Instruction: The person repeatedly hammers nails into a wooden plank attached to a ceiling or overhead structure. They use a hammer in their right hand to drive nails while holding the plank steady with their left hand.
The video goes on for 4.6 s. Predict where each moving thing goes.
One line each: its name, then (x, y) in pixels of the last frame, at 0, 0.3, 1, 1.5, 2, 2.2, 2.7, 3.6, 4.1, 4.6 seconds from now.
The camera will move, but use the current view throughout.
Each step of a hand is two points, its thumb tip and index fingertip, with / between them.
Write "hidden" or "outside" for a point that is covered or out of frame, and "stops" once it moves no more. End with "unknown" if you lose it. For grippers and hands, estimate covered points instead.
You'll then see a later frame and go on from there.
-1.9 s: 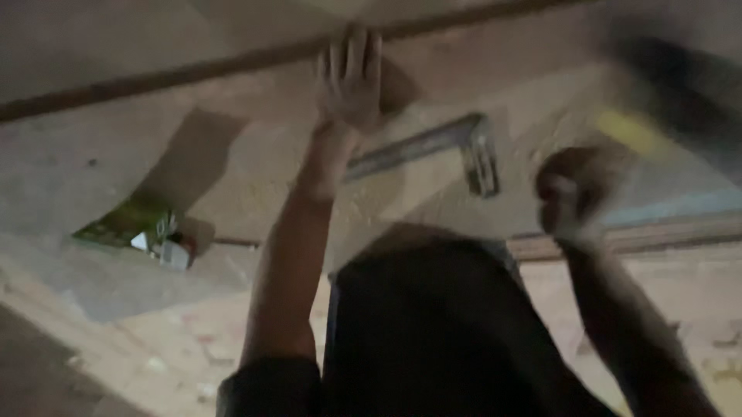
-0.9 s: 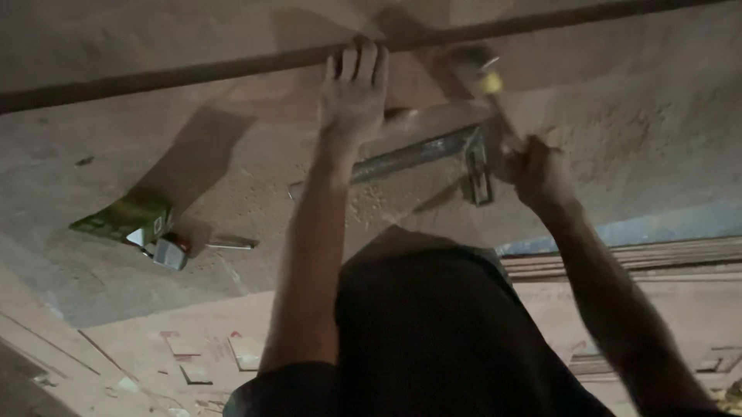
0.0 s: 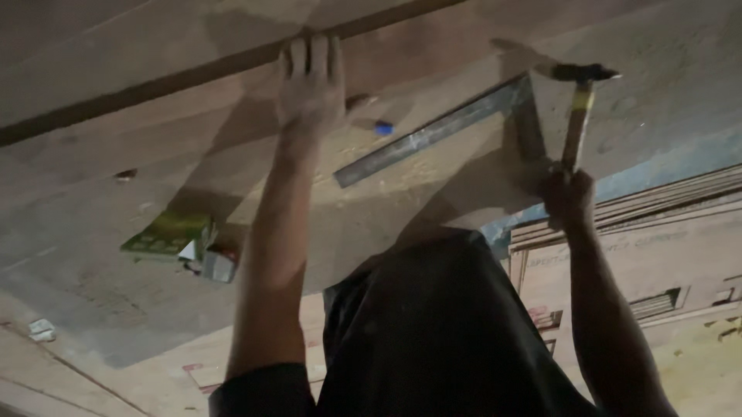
hammer with yellow band: (579, 118) (586, 99) (576, 65) (573, 76) (595, 95) (589, 90) (585, 94) (584, 95) (580, 102) (581, 125)
green cardboard nail box: (174, 236) (174, 236) (185, 188) (184, 198) (193, 199) (189, 199) (183, 255) (148, 236) (146, 260) (146, 260)
left hand: (370, 102)/(328, 38) (344, 99)/(305, 55) (190, 179)/(165, 173) (191, 187)/(163, 179) (203, 189)/(183, 181) (202, 189)/(183, 178) (188, 216)/(166, 218) (140, 222)/(114, 216) (149, 252)/(149, 250) (245, 194)/(240, 185)
right hand: (558, 167)/(551, 184) (569, 145)/(561, 162) (559, 117)/(553, 145) (555, 120)/(550, 149) (576, 132)/(568, 159) (571, 129)/(564, 156) (567, 128)/(558, 158) (566, 127)/(557, 159) (565, 125)/(559, 159) (577, 129)/(557, 148)

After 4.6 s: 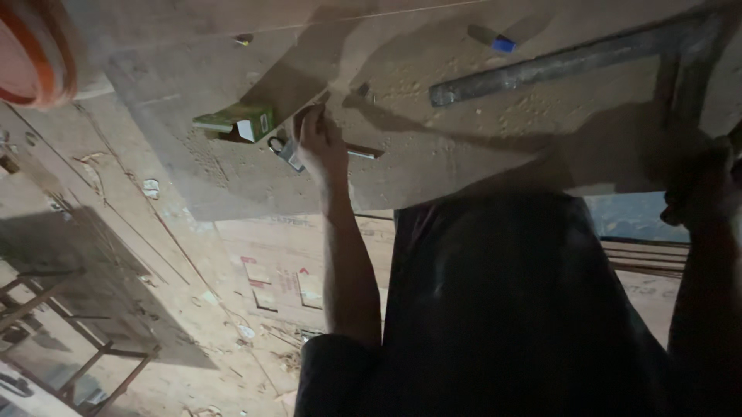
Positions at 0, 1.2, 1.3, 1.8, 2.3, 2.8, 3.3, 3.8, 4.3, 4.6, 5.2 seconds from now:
hammer with yellow band: (735, 137) (665, 161) (604, 189) (540, 187) (541, 186) (554, 208) (593, 151) (631, 94) (629, 126) (654, 63) (618, 70)
left hand: (330, 112)/(327, 102) (400, 35)/(404, 29) (430, 15)/(437, 11) (391, 6)/outside outside (521, 13)/outside (545, 5)/outside (562, 10)/outside (505, 49)/outside (510, 46)/outside (512, 41)/outside
right hand: (727, 140)/(688, 158) (609, 197)/(609, 210) (576, 213)/(582, 221) (538, 228)/(552, 229) (536, 228)/(550, 232) (540, 230)/(550, 235) (567, 199)/(570, 208) (593, 155)/(592, 159) (589, 157)/(586, 158) (605, 140)/(596, 157) (599, 124)/(601, 138)

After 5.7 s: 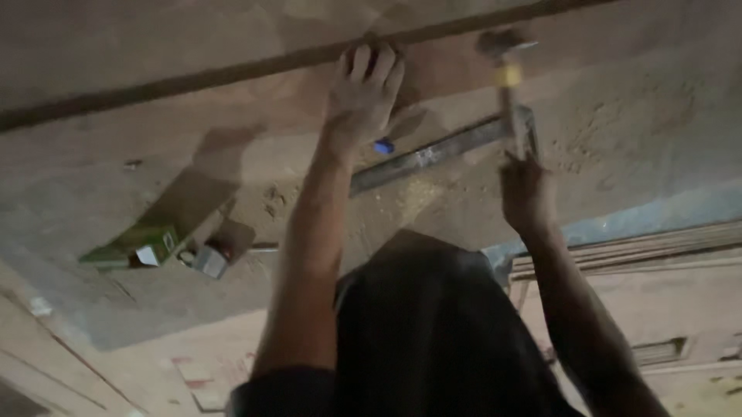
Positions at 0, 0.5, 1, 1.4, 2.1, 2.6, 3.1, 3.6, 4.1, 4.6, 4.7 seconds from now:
hammer with yellow band: (508, 93) (506, 119) (510, 127) (509, 134) (488, 161) (491, 169) (510, 157) (505, 146) (551, 156) (514, 151) (520, 161)
left hand: (413, 110)/(396, 52) (404, 94)/(396, 33) (233, 192)/(231, 182) (280, 190)/(279, 174) (298, 167)/(301, 159) (367, 83)/(372, 74) (390, 75)/(388, 68) (384, 61)/(397, 30) (333, 142)/(333, 115) (267, 222)/(270, 209) (275, 218)/(278, 206)
right hand: (513, 182)/(520, 172) (499, 178)/(508, 186) (505, 181)/(508, 200) (501, 187)/(509, 201) (484, 211)/(490, 211) (486, 218)/(486, 226) (506, 207)/(506, 226) (499, 200)/(497, 211) (534, 212)/(532, 228) (506, 208)/(501, 231) (509, 212)/(504, 233)

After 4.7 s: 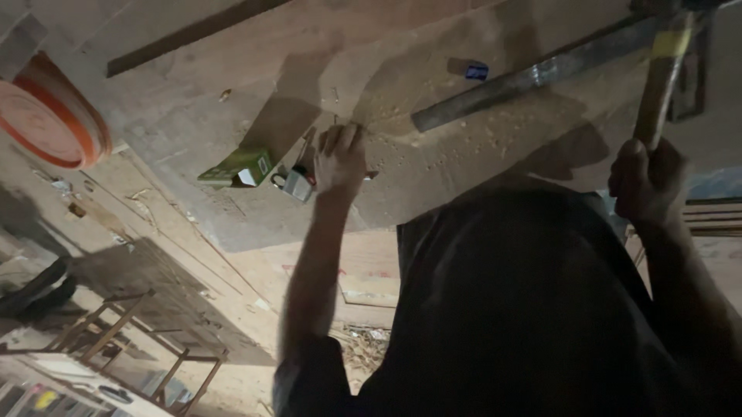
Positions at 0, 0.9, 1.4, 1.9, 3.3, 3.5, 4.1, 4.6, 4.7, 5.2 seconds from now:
hammer with yellow band: (665, 64) (649, 55) (629, 33) outside outside outside outside (629, 63) (619, 59) (659, 11)
right hand: (633, 134)/(620, 161) (624, 131)/(614, 152) (608, 112)/(611, 126) (652, 120)/(659, 113) (614, 83)/(621, 83) (677, 143)/(684, 126) (631, 50)/(646, 51) (624, 133)/(629, 148) (617, 135)/(624, 149) (627, 100)/(620, 111)

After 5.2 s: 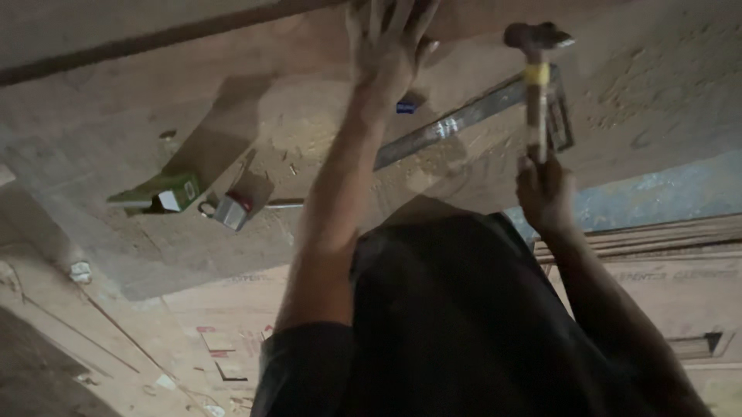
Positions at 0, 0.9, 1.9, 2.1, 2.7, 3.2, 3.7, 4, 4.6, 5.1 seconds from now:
hammer with yellow band: (537, 93) (530, 83) (492, 109) (496, 120) (470, 98) (538, 117) (500, 132) (488, 131) (504, 121) (495, 103)
left hand: (439, 43)/outside (298, 90)/(291, 73) (363, 74)/(358, 72) (423, 33)/(421, 32) (427, 50)/(425, 50) (408, 79)/(402, 28) (412, 93)/(413, 82) (419, 73)/(419, 62) (430, 51)/(426, 50) (435, 55)/(431, 55)
right hand: (524, 157)/(520, 167) (536, 142)/(543, 147) (492, 170)/(497, 175) (495, 181)/(498, 189) (482, 165)/(488, 168) (509, 173)/(508, 182) (495, 185)/(494, 192) (492, 185)/(496, 188) (502, 179)/(504, 183) (498, 166)/(498, 174)

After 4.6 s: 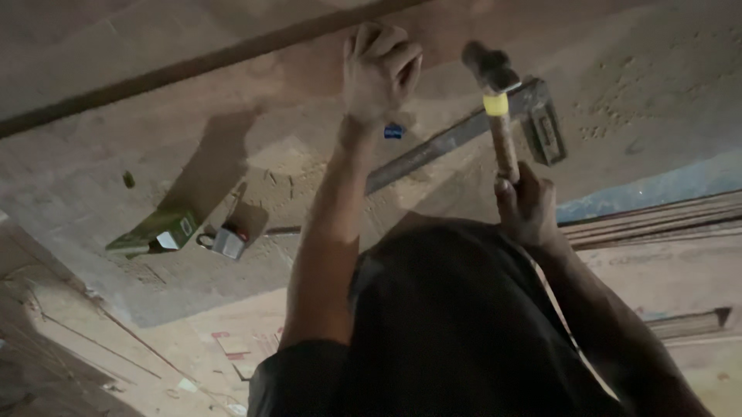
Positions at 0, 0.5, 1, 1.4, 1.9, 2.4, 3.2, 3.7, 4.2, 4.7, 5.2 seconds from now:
hammer with yellow band: (499, 119) (488, 102) (521, 118) (543, 108) (733, 235) (698, 232) (492, 42) (510, 111) (469, 72) (450, 57) (432, 137)
left hand: (419, 53)/(415, 52) (424, 57)/(420, 57) (424, 56)/(420, 56) (430, 58)/(424, 43) (404, 75)/(396, 18) (408, 69)/(396, 12) (420, 65)/(401, 10) (416, 60)/(423, 18) (362, 55)/(359, 14) (352, 44)/outside (282, 62)/outside
right hand: (499, 179)/(502, 181) (494, 167)/(495, 173) (510, 169)/(505, 169) (524, 169)/(516, 171) (556, 177)/(548, 172) (538, 162)/(543, 156) (513, 114)/(522, 119) (506, 166)/(512, 173) (476, 150)/(478, 143) (464, 118)/(471, 122) (423, 178)/(423, 173)

